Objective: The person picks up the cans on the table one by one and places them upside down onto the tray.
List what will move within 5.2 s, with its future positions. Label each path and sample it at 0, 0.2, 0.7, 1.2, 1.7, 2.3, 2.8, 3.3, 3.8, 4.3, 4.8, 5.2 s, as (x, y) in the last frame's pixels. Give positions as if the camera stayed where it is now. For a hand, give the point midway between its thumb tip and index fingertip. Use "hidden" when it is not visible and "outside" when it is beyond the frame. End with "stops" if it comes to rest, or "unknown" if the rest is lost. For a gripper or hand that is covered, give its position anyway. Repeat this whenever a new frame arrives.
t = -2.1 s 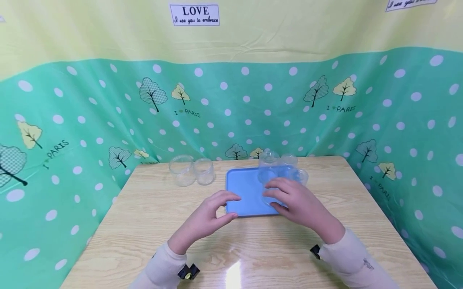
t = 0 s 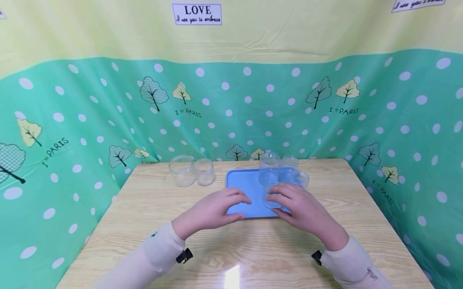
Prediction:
small clear plastic jar: (205, 172) (205, 172) (205, 172) (205, 172) (205, 172) (207, 172) (208, 172) (209, 171) (211, 168) (214, 171) (220, 168) (224, 169)
left hand: (245, 212) (243, 204) (228, 174) (218, 167) (213, 166) (209, 169) (208, 172) (210, 169) (210, 169) (212, 172) (216, 169) (220, 170)

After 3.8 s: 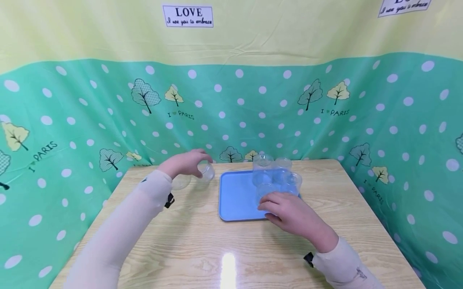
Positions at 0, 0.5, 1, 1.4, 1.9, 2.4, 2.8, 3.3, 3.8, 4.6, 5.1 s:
small clear plastic jar: (204, 170) (207, 173) (212, 170) (217, 171) (218, 173) (222, 182) (228, 188) (233, 195) (237, 200) (243, 205) (244, 205)
left hand: (203, 171) (205, 174) (209, 171) (213, 172) (210, 176) (212, 186) (215, 192) (218, 198) (223, 204) (229, 208) (230, 209)
right hand: (260, 216) (263, 213) (265, 208) (267, 205) (268, 203) (267, 200) (267, 200) (265, 199) (262, 202) (257, 207) (255, 210)

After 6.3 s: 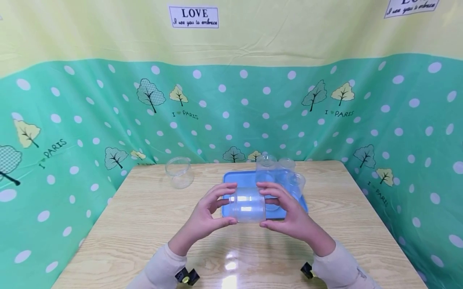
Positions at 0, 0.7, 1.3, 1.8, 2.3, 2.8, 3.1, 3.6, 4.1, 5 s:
small clear plastic jar: (247, 205) (247, 204) (252, 196) (254, 180) (251, 167) (249, 158) (246, 158) (241, 160) (238, 162) (237, 172)
left hand: (232, 208) (230, 205) (227, 199) (226, 197) (229, 201) (230, 206) (231, 208) stops
right hand: (258, 210) (258, 209) (264, 201) (264, 184) (257, 168) (250, 158) (245, 156) (238, 158) (234, 160) (232, 169)

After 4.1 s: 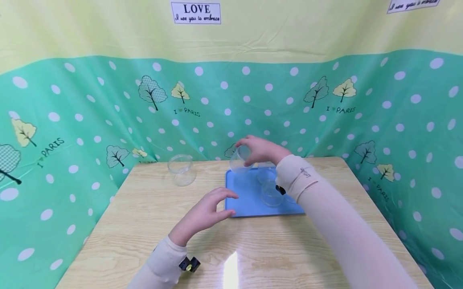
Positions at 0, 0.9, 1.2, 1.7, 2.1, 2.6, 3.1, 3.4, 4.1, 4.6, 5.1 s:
small clear plastic jar: (241, 160) (240, 169) (239, 171) stops
right hand: (237, 157) (234, 167) (234, 169) (233, 171) (232, 171) (232, 171) (232, 170) (231, 170) (229, 169) (225, 163) (225, 157)

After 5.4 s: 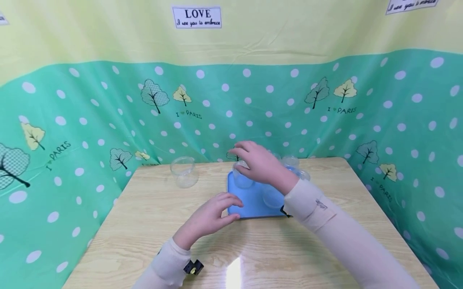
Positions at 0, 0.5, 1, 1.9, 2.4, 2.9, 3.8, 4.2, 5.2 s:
left hand: (238, 214) (239, 215) (241, 215) (241, 217) (247, 217) (240, 206) (216, 177) (208, 168) (194, 161)
right hand: (230, 160) (245, 173) (254, 186) (258, 195) (260, 194) (259, 195) (256, 199) (256, 200) (253, 204)

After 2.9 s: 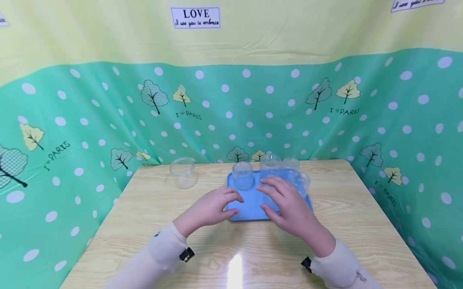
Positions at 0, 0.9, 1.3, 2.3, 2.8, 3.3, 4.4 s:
left hand: (238, 208) (215, 179) (207, 169) (193, 162) (190, 164) (189, 167) (184, 167)
right hand: (256, 198) (254, 202) (253, 203) (251, 207) (250, 208) (249, 211) (247, 216)

